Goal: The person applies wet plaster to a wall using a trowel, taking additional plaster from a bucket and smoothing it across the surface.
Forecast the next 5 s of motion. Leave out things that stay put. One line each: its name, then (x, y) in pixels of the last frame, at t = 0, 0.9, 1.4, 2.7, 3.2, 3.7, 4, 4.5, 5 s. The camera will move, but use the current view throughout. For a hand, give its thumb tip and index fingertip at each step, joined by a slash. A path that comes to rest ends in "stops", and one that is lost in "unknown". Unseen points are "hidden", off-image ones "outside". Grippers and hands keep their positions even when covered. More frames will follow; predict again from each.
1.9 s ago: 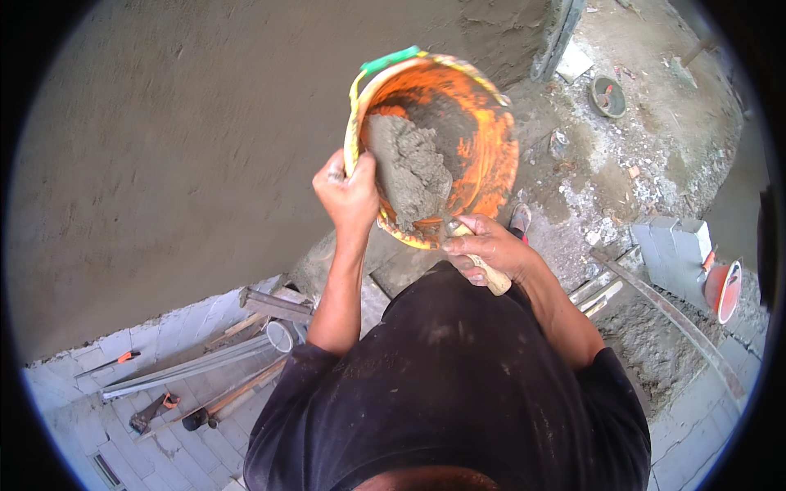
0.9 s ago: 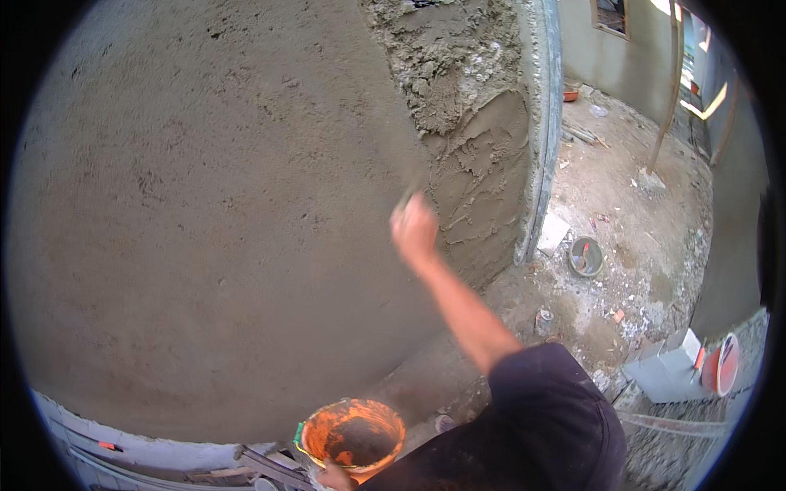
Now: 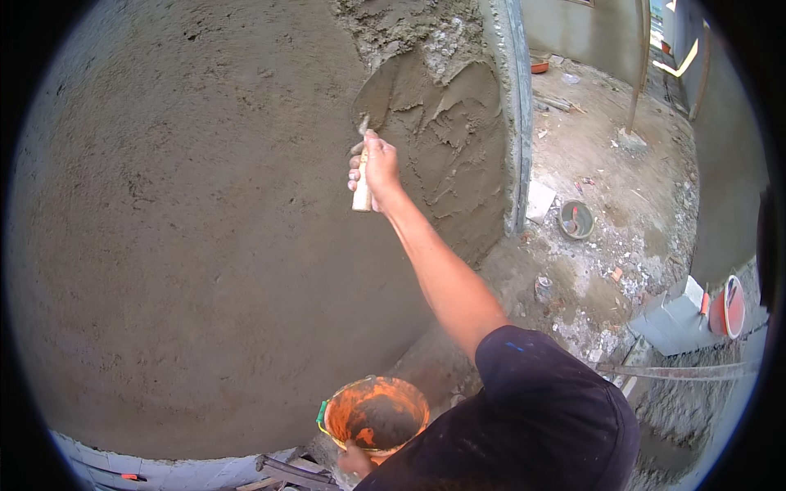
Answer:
orange bucket with green handle grip: (375, 417) (455, 362) (526, 348) (398, 358) (399, 363) (395, 358) (376, 384) (389, 383) (395, 373)
pointed trowel with wooden handle: (367, 126) (470, 376) (537, 330) (409, 404) (429, 364) (628, 171) (532, 90) (489, 122) (422, 111)
left hand: (349, 443)/(349, 440) (407, 364)/(400, 370) (476, 376)/(467, 392) (353, 386)/(348, 402) (357, 378)/(355, 390) (358, 388)/(359, 390) (352, 413)/(352, 413) (365, 421)/(365, 421) (367, 405)/(363, 402)
right hand: (370, 132)/(360, 150) (493, 387)/(493, 377) (551, 352)/(551, 342) (429, 429)/(434, 426) (439, 403)/(443, 396) (597, 177)/(603, 174) (497, 93)/(505, 94) (498, 131)/(481, 139) (429, 114)/(414, 133)

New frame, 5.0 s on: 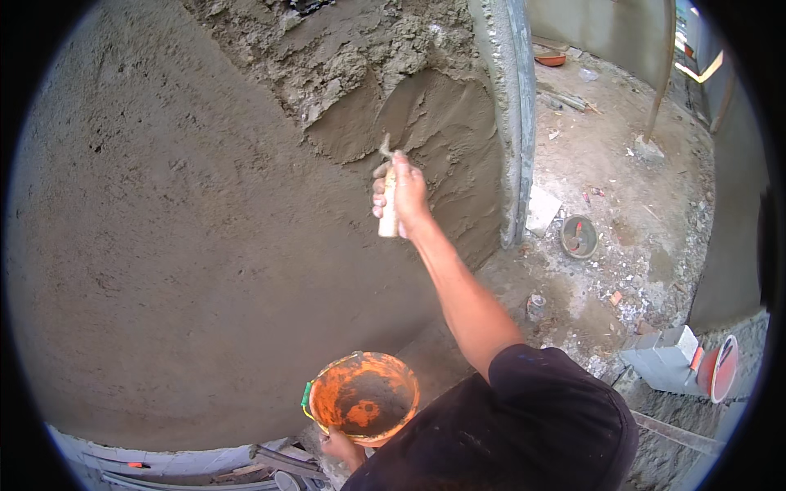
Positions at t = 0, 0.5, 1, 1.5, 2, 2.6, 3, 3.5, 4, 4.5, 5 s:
orange bucket with green handle grip: (362, 398) (364, 390) (372, 411) (347, 395) (357, 397) (361, 402) (373, 387) (361, 401) (347, 433) (348, 410) (323, 407)
pointed trowel with wooden handle: (391, 147) (439, 176) (432, 102) (337, 150) (446, 103) (319, 183) (405, 390) (420, 367) (418, 395) (397, 415) (392, 404)
left hand: (333, 425)/(331, 421) (339, 424)/(337, 420) (350, 441)/(349, 439) (323, 418)/(323, 415) (336, 426)/(333, 422) (340, 423)/(340, 419) (342, 389)/(339, 378) (332, 401)/(326, 409) (317, 436)/(309, 443) (307, 411)/(303, 423) (297, 418)/(298, 429)
right hand: (399, 151)/(380, 174) (437, 208)/(446, 211) (439, 108)/(431, 130) (342, 169)/(346, 191) (452, 114)/(452, 129) (323, 192)/(325, 217) (416, 405)/(427, 404) (427, 393)/(429, 378) (431, 418)/(446, 410) (411, 449)/(427, 439) (409, 431)/(422, 427)

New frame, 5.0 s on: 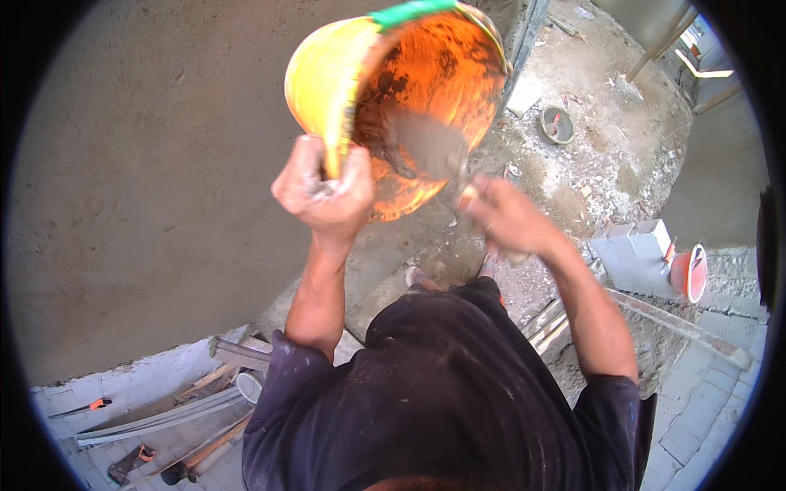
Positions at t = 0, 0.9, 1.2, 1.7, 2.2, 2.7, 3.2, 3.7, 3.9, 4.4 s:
orange bucket with green handle grip: (397, 104) (346, 127) (372, 146) (356, 179) (323, 238) (333, 235) (373, 173) (365, 191) (382, 168) (404, 175)
pointed trowel with wooden handle: (445, 160) (452, 114) (409, 218) (387, 216) (647, 70) outside outside outside outside (453, 177)
left hand: (335, 149)/(335, 165) (268, 177)/(257, 202) (327, 208)/(311, 224) (290, 209)/(293, 215) (290, 266)/(288, 263) (318, 266)/(314, 264) (348, 207)/(343, 204) (338, 216)/(334, 218) (350, 195)/(347, 194) (357, 186)/(360, 187)
right hand: (472, 193)/(477, 198) (481, 170)/(490, 156) (432, 242)/(437, 251) (418, 246)/(413, 249) (613, 53)/(618, 56) (465, 19)/(474, 13) outside outside outside (491, 201)/(486, 188)

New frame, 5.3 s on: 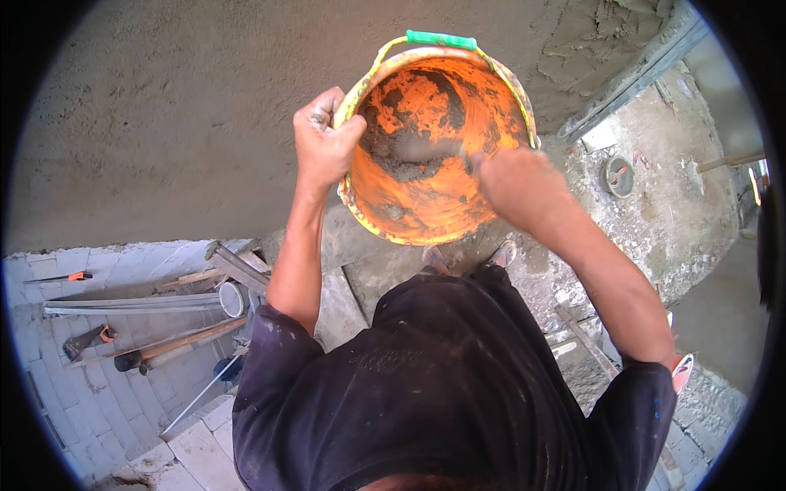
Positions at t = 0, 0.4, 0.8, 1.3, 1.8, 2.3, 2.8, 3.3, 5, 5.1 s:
orange bucket with green handle grip: (436, 144) (452, 124) (448, 108) (496, 113) (457, 116) (447, 143) (445, 148) (456, 151) (481, 159) (481, 159)
pointed trowel with wooden handle: (448, 151) (446, 104) (446, 135) (503, 165) (403, 184) (458, 173) (749, 201) (626, 109) (556, 166) (562, 162)
left hand: (357, 114)/(338, 129) (366, 99)/(345, 113) (362, 100)/(343, 115) (413, 138)/(385, 140) (359, 145)/(312, 172) (370, 143)/(368, 147) (389, 151)/(388, 154) (403, 172)/(409, 165) (436, 138)/(428, 144) (435, 139)/(425, 145)
right hand: (491, 165)/(490, 161) (486, 144)/(488, 136) (487, 172)/(487, 164) (512, 182)/(517, 193) (420, 209)/(420, 221) (471, 222)/(465, 217) (734, 153)/(739, 164) (617, 119)/(624, 116) (572, 209)/(573, 196) (575, 196)/(575, 183)

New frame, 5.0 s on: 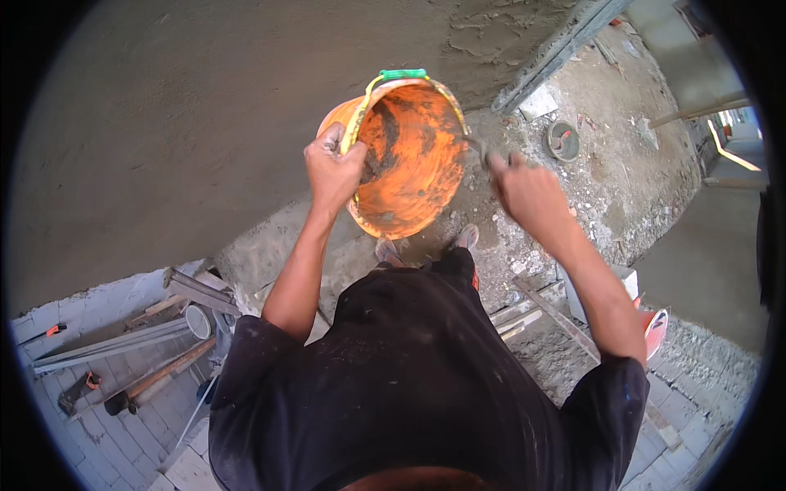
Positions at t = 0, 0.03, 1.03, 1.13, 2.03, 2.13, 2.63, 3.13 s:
orange bucket with green handle grip: (398, 156) (397, 156) (389, 100) (379, 106) (378, 114) (369, 104) (368, 123) (401, 171)
pointed trowel with wooden handle: (479, 147) (484, 143) (426, 89) (401, 148) (372, 97) (385, 140) (376, 150) (381, 222)
left hand: (350, 144)/(342, 151) (348, 145)/(339, 154) (302, 132)/(293, 159) (291, 128)/(278, 154) (256, 117)/(243, 142) (257, 120)/(244, 147) (280, 148)/(265, 173) (355, 195)/(317, 214)
right hand: (501, 188)/(502, 174) (503, 174)/(501, 160) (437, 149)/(439, 140) (430, 176)/(431, 165) (423, 163)/(417, 140) (435, 170)/(432, 150) (410, 191)/(416, 176) (386, 235)/(374, 226)

